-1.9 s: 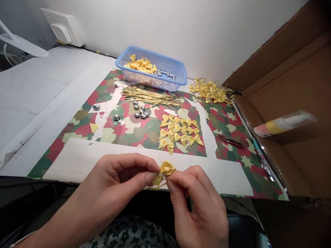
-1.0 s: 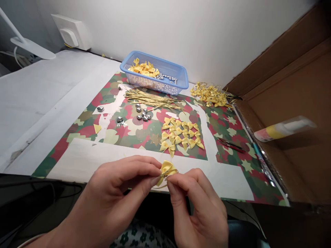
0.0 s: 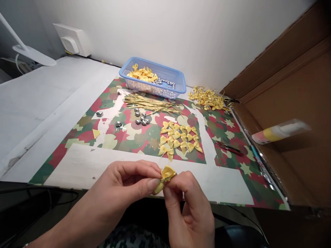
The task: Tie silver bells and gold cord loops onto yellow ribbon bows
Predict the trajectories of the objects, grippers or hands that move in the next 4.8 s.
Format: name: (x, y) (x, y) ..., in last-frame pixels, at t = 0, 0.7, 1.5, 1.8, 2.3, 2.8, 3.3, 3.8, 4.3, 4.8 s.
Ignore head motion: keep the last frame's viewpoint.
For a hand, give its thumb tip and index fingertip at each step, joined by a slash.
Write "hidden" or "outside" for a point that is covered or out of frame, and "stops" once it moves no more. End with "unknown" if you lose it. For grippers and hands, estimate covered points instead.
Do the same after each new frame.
yellow ribbon bow with silver bell and gold loop: (165, 178) (164, 180) (164, 182) (165, 183) (166, 178) (169, 180) (169, 181) (170, 181) (172, 181) (174, 182)
left hand: (163, 178)/(165, 180) (164, 179)/(166, 181) (166, 181)/(168, 184) (166, 180)/(169, 181) (166, 177)/(168, 183) (161, 190)/(170, 188) (161, 185)/(166, 192) (155, 190)/(164, 200) (155, 187)/(165, 194) (154, 186)/(168, 191)
right hand: (171, 184)/(165, 194) (171, 183)/(163, 192) (174, 182)/(169, 197) (170, 182)/(164, 184) (171, 180)/(172, 175) (171, 181)/(176, 174) (173, 186)/(172, 184) (167, 185)/(166, 183) (169, 186)/(170, 183) (169, 186)/(171, 181)

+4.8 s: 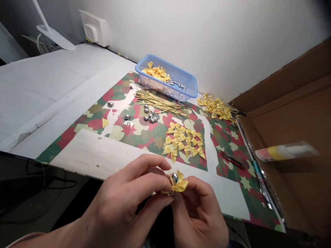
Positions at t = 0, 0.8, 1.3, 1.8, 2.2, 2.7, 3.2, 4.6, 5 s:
yellow ribbon bow with silver bell and gold loop: (178, 183) (167, 176) (168, 173) (165, 177) (162, 170) (166, 189) (167, 187) (164, 166) (164, 168)
needle with thin yellow thread: hidden hidden (186, 171) hidden hidden (251, 107) (243, 93) (175, 178) (178, 172)
left hand: (158, 183)/(172, 191) (157, 177)/(164, 188) (163, 174)/(167, 181) (162, 175)/(159, 183) (158, 169)/(156, 179) (156, 184)/(163, 195) (164, 184)/(161, 196) (151, 167)/(160, 179) (152, 168)/(162, 178)
right hand: (171, 186)/(175, 182) (177, 177)/(170, 177) (206, 157)/(205, 168) unknown

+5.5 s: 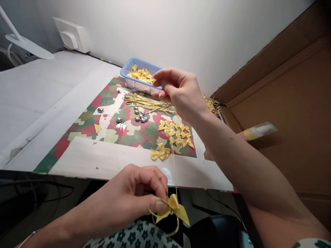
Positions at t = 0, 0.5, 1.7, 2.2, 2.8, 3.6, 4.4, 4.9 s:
yellow ribbon bow with silver bell and gold loop: (173, 209) (163, 216) (163, 175) (163, 163) (162, 161) (161, 160) (160, 164) (160, 154)
needle with thin yellow thread: (172, 155) (186, 154) (172, 157) (174, 169) (171, 168) hidden hidden hidden
left hand: (169, 208)/(170, 211) (159, 218)/(153, 219) (153, 167)/(161, 179) (157, 167)/(161, 164) (155, 159)/(160, 165) (158, 156)/(158, 165) (161, 160)/(160, 164) (154, 157)/(157, 162)
right hand: (159, 83)/(154, 78) (193, 85)/(187, 86) (168, 164)/(171, 175) (167, 163)/(164, 171) (165, 162)/(163, 173) (171, 156)/(165, 167) (164, 147)/(166, 155) (169, 148)/(173, 164)

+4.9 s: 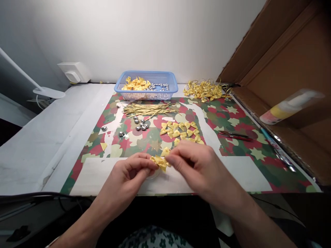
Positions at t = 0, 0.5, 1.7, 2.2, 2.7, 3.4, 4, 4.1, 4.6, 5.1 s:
yellow ribbon bow with silver bell and gold loop: (160, 163) (154, 153) (148, 151) (156, 184) (155, 175) (154, 158) (157, 157) (156, 157) (154, 155) (151, 157)
needle with thin yellow thread: hidden (147, 228) (198, 191) (160, 216) hidden hidden (181, 153) (184, 152) (192, 149) (197, 156)
small bunch of yellow ribbon bows: (166, 152) (168, 185) (182, 144) stops
left hand: (156, 166)/(160, 171) (154, 157)/(153, 159) (148, 148)/(146, 158) (156, 185)/(158, 191) (155, 166)/(158, 176) (156, 162)/(159, 171) (156, 151)/(151, 162) (153, 150)/(150, 162) (147, 150)/(144, 161) (148, 149)/(147, 160)
right hand: (167, 155)/(174, 172) (153, 204)/(142, 212) unknown

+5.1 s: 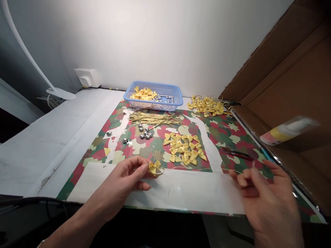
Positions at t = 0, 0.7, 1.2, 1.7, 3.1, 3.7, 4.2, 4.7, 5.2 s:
yellow ribbon bow with silver bell and gold loop: (155, 167) (165, 175) (167, 171) (169, 172) (168, 173) (160, 169) (165, 182) (173, 185) (171, 194)
needle with thin yellow thread: (199, 170) (142, 181) (158, 171) (158, 169) (198, 174) (215, 178) (225, 183) (237, 189) (225, 174)
left hand: (153, 159)/(150, 170) (157, 174)/(151, 192) (159, 167)/(156, 183) (160, 158)/(155, 171) (162, 168)/(163, 178) (155, 166)/(156, 174) (160, 183)/(167, 175) (164, 183)/(174, 188) (170, 178)/(170, 191)
right hand: (248, 168)/(256, 163) (172, 172)/(170, 178) (173, 174)/(169, 167) (183, 174)/(180, 183) (199, 181)/(195, 192) (232, 183)/(230, 190) unknown

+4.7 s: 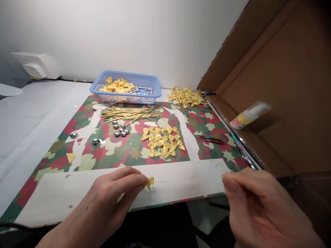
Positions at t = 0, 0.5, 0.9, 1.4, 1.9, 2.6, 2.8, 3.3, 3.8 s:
yellow ribbon bow with silver bell and gold loop: (149, 183) (146, 192) (138, 184) (142, 175) (149, 176) (148, 174) (148, 173) (149, 174) (147, 177)
dark metal thread snips: (211, 139) (211, 139) (211, 139) (213, 140) (211, 137) (159, 179) (159, 179) (161, 178) (177, 170)
needle with thin yellow thread: (207, 176) (199, 162) (190, 169) (189, 156) (183, 154) (167, 164) (166, 164) (165, 164) hidden
left hand: (140, 182)/(150, 185) (144, 177)/(145, 190) (135, 168)/(139, 180) (141, 174)/(140, 172) (145, 169)/(150, 168) (143, 176)/(147, 170) (143, 176)/(149, 170) (144, 176)/(150, 172) (125, 180)/(132, 191)
right hand: (230, 179)/(228, 184) (212, 158)/(210, 163) (202, 156)/(199, 152) (220, 145)/(216, 136) (218, 142)/(210, 137) (168, 183)/(161, 179) (169, 182)/(161, 180) (168, 181)/(160, 182) (170, 178)/(163, 169)

